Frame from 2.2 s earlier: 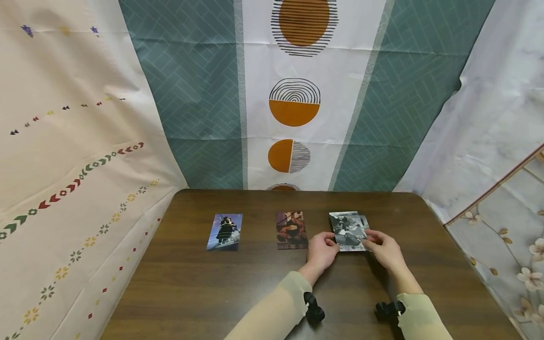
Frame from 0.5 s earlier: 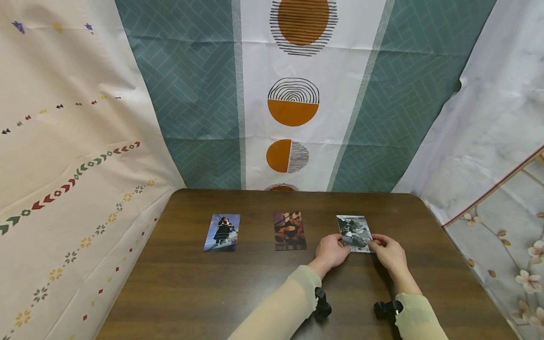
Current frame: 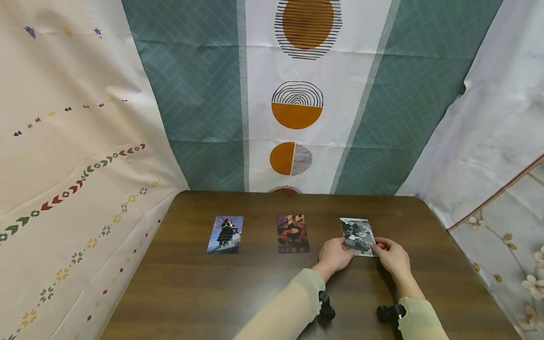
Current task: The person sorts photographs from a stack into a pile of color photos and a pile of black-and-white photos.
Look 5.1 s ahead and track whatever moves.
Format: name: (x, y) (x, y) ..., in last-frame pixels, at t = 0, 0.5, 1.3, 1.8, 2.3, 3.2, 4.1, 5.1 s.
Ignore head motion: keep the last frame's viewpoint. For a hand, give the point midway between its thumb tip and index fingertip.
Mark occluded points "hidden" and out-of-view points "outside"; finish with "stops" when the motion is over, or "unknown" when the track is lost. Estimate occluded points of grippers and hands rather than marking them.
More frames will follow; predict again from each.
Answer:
left hand: (347, 245) (347, 245) (340, 244) (308, 236) (278, 230) (272, 238) (277, 240) (277, 239)
right hand: (372, 244) (372, 243) (372, 241) (355, 237) (325, 231) (306, 233) stops

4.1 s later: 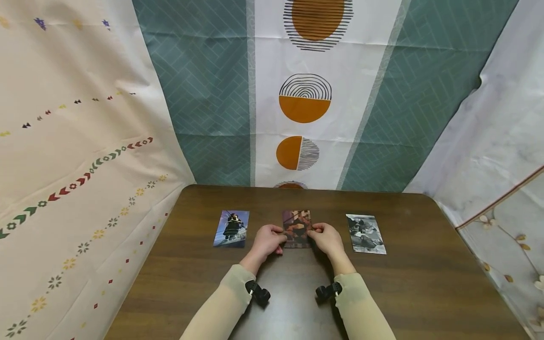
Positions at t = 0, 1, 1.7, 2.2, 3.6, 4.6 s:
red and orange color photo of people: (297, 229) (297, 228) (298, 227) (297, 226) (256, 223) (231, 225)
left hand: (283, 236) (282, 234) (282, 232) (280, 229) (239, 229) (213, 231)
right hand: (309, 229) (310, 229) (310, 229) (309, 229) (268, 227) (243, 229)

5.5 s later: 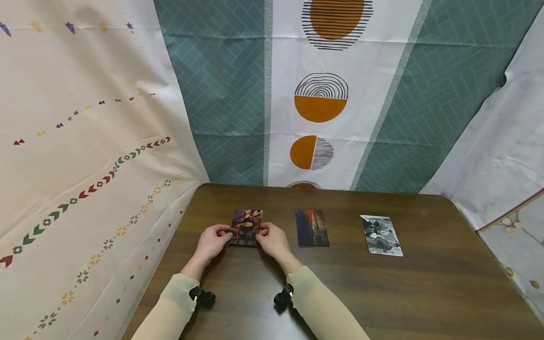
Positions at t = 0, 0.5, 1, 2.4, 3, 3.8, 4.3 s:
left hand: (228, 232) (228, 232) (228, 233) (228, 230) (241, 227) (273, 228) (290, 230)
right hand: (256, 231) (256, 231) (256, 231) (258, 230) (266, 227) (303, 225) (325, 227)

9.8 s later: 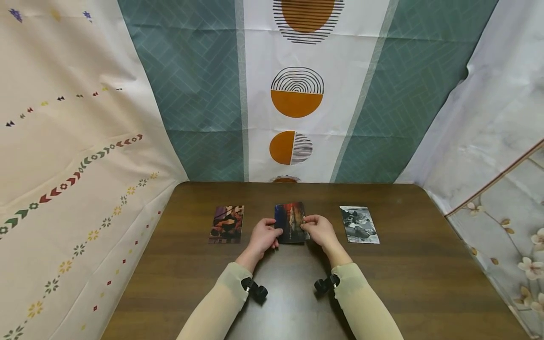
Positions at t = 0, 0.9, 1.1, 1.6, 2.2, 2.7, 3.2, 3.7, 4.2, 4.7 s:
blue and red sunset photo: (290, 222) (293, 220) (293, 219) (289, 219) (274, 220) (252, 220) (237, 223) (228, 221) stops
left hand: (277, 226) (278, 224) (276, 222) (273, 222) (257, 221) (235, 222) (220, 224) (210, 223) stops
right hand: (301, 224) (305, 220) (303, 219) (301, 220) (286, 221) (265, 221) (250, 225) (239, 223) stops

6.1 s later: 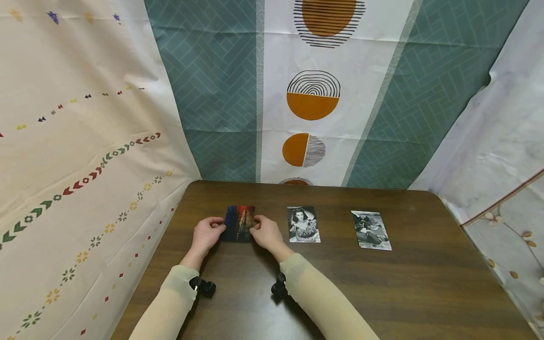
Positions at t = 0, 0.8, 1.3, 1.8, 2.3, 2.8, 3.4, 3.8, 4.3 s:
black-and-white portrait photo of a woman: (303, 224) (303, 224) (303, 224) (308, 223) (307, 222) (305, 222) (305, 221) (307, 220) (319, 221)
left hand: (221, 224) (271, 222) (287, 225) (287, 227) (287, 228) (285, 228) (285, 227) (287, 226) (297, 225)
right hand: (250, 223) (297, 217) (316, 221) (316, 225) (314, 226) (312, 227) (312, 226) (314, 225) (325, 225)

